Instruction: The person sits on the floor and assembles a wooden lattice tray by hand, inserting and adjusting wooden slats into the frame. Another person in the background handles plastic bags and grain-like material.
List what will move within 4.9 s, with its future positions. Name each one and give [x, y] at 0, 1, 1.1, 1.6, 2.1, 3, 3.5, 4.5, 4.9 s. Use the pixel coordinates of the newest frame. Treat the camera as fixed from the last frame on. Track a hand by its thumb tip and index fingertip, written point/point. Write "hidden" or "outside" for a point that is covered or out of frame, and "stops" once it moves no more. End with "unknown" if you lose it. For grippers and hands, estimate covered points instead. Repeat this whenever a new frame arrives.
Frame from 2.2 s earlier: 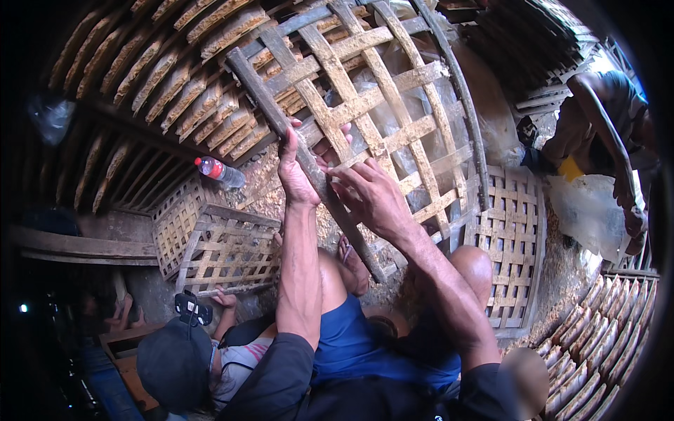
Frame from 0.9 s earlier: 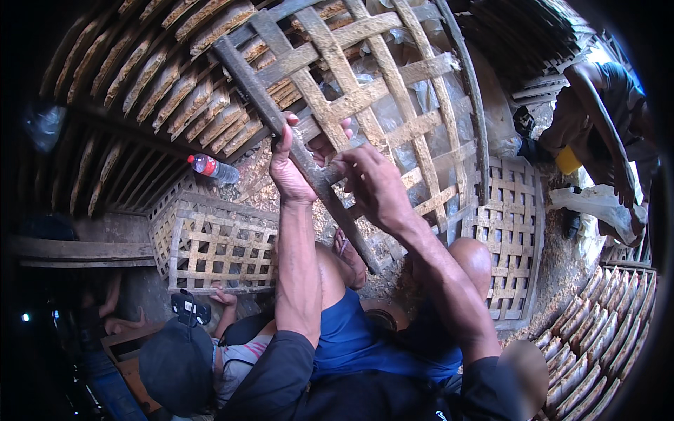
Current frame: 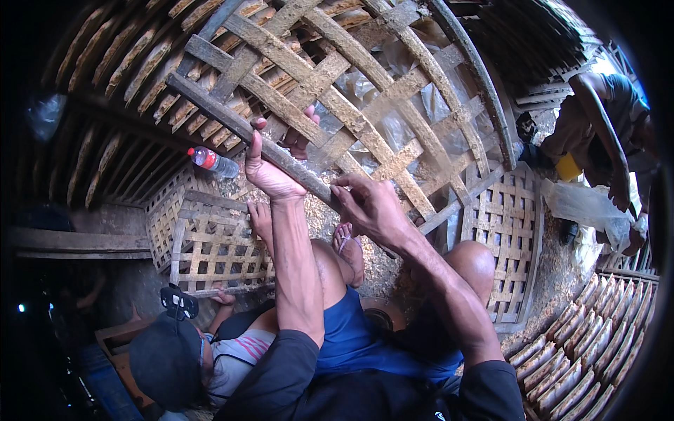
woven bamboo lattice tray: [353, 97] [351, 94] [352, 94] [350, 95] [349, 96] [334, 93] [338, 94] [338, 93] [330, 94]
left hand: [250, 136]/[260, 120] [266, 135]/[273, 116] [269, 135]/[275, 115] [262, 137]/[268, 117] [261, 137]/[267, 116] [253, 136]/[256, 118] [257, 134]/[259, 117] [255, 142]/[255, 118] [249, 144]/[248, 121]
right hand: [339, 192]/[337, 186] [335, 181]/[332, 179] [335, 182]/[332, 182] [342, 190]/[341, 190] [348, 196]/[345, 192] [351, 208]/[350, 198] [352, 206]/[344, 193] [331, 208]/[331, 188] [343, 212]/[341, 200]

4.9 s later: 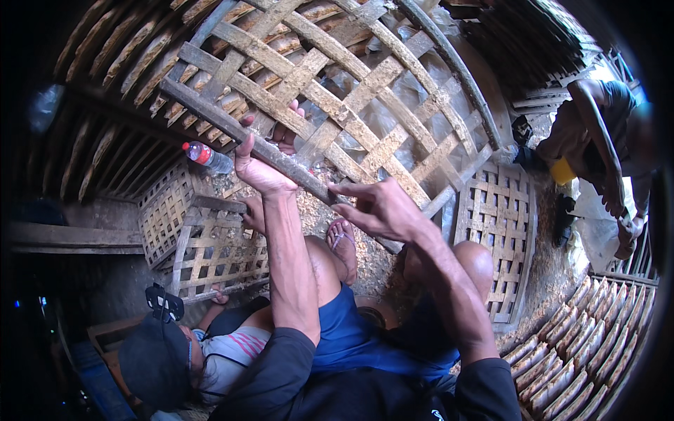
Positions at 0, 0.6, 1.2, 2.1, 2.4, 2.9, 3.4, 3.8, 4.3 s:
woven bamboo lattice tray: [333, 89] [326, 91] [324, 91] [323, 95] [319, 90] [316, 88] [313, 88] stops
left hand: [250, 136]/[249, 114] [242, 138]/[239, 119] [245, 135]/[240, 117] [232, 144]/[227, 126] [218, 145]/[211, 129] [218, 147]/[212, 130] [217, 149]/[210, 133] stops
right hand: [342, 208]/[339, 196] [358, 197]/[354, 189] [366, 197]/[361, 190] [395, 215]/[372, 196] [391, 187]/[393, 189] [383, 187]/[385, 198] [383, 186]/[386, 195] [405, 175]/[407, 183] [410, 195]/[427, 198]

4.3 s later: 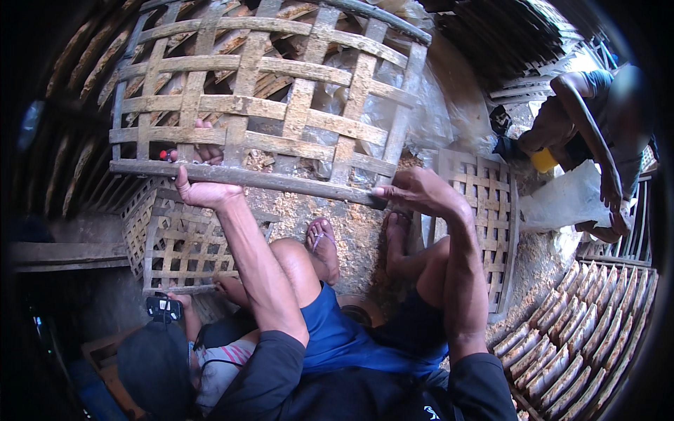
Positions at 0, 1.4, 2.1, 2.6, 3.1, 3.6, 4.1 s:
woven bamboo lattice tray: [266, 95] [360, 112] [369, 114] [367, 117] [356, 121] [353, 121] [326, 104]
left hand: [177, 166]/[171, 149] [267, 150]/[276, 122] [274, 153]/[287, 125] [267, 153]/[279, 124] [258, 155]/[267, 126] [248, 155]/[255, 126] [227, 156]/[231, 125]
right hand: [379, 193]/[398, 195] [318, 184]/[305, 167] [311, 175]/[305, 158] [314, 183]/[310, 171] [301, 201]/[291, 165] [304, 201]/[302, 186] [314, 204]/[310, 195]

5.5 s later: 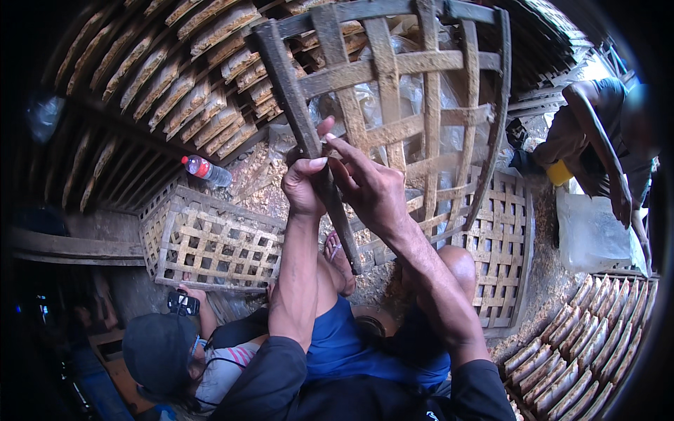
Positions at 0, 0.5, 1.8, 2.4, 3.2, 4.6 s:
woven bamboo lattice tray: [398, 132] [407, 136] [422, 145] [421, 145] [427, 151] [426, 149]
left hand: [310, 163]/[322, 121] [314, 166]/[322, 116] [328, 170]/[340, 126] [325, 168]/[334, 121] [326, 173]/[346, 128] [323, 173]/[337, 123]
right hand: [337, 171]/[330, 139] [342, 161]/[333, 141] [354, 158]/[353, 144] [357, 155]/[358, 146] [353, 159]/[351, 150] [357, 159]/[355, 154]

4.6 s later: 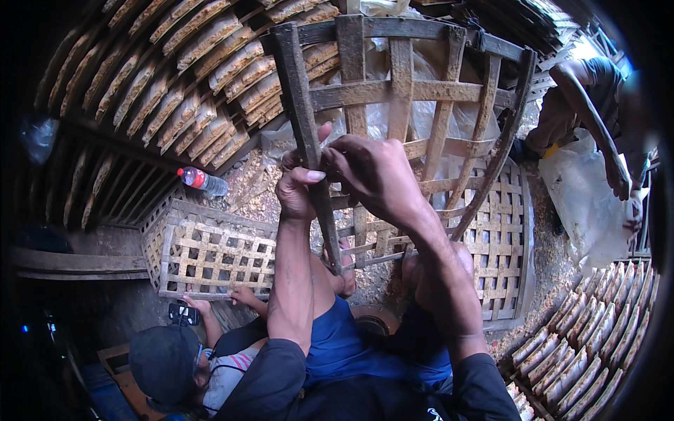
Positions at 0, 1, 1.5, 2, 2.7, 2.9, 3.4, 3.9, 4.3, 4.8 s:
woven bamboo lattice tray: [408, 144] [401, 142] [397, 141] [390, 140] [372, 136] [362, 135] [368, 140] [384, 154] [374, 154] [377, 148]
left hand: [307, 176]/[319, 126] [304, 173]/[320, 126] [306, 172]/[318, 127] [303, 168]/[313, 126] [294, 165]/[301, 120] [284, 167]/[288, 121] [281, 148]/[291, 121] [293, 124]/[297, 129] [275, 129]/[270, 129] [298, 126]/[301, 124]
right hand: [337, 160]/[335, 155] [335, 166]/[327, 151] [339, 160]/[340, 146] [327, 177]/[329, 162] [395, 123]/[400, 119] [469, 105]/[466, 106] [463, 102]/[448, 112] [473, 108]/[458, 126] [466, 109]/[456, 120] [475, 101]/[465, 121]

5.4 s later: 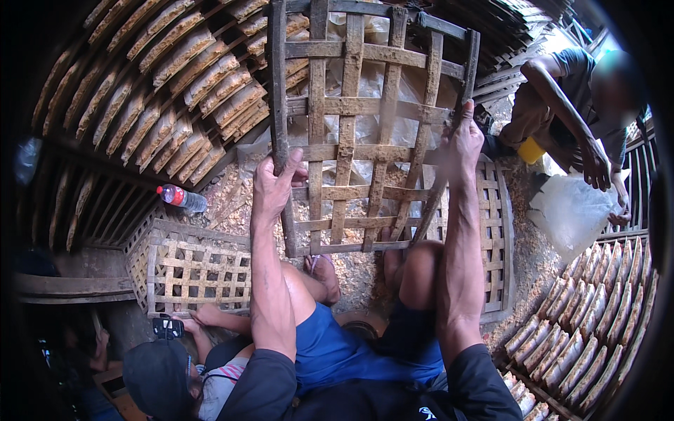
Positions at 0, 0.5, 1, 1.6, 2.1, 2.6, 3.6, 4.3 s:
woven bamboo lattice tray: [363, 126] [351, 131] [359, 129] [356, 125] [353, 126] [346, 118] [331, 117] [332, 117]
left hand: [301, 151]/[299, 161] [271, 146]/[274, 175] [276, 148]/[278, 180] [266, 154]/[270, 175] [269, 162]/[268, 170] [256, 158]/[263, 179] [246, 158]/[259, 179] [243, 150]/[260, 171]
right hand: [473, 102]/[452, 123] [451, 108]/[472, 92] [454, 104]/[460, 105] [466, 104]/[466, 94] [461, 106]/[464, 101] [477, 117]/[476, 109] [435, 125]/[441, 114] [422, 109]/[429, 97]

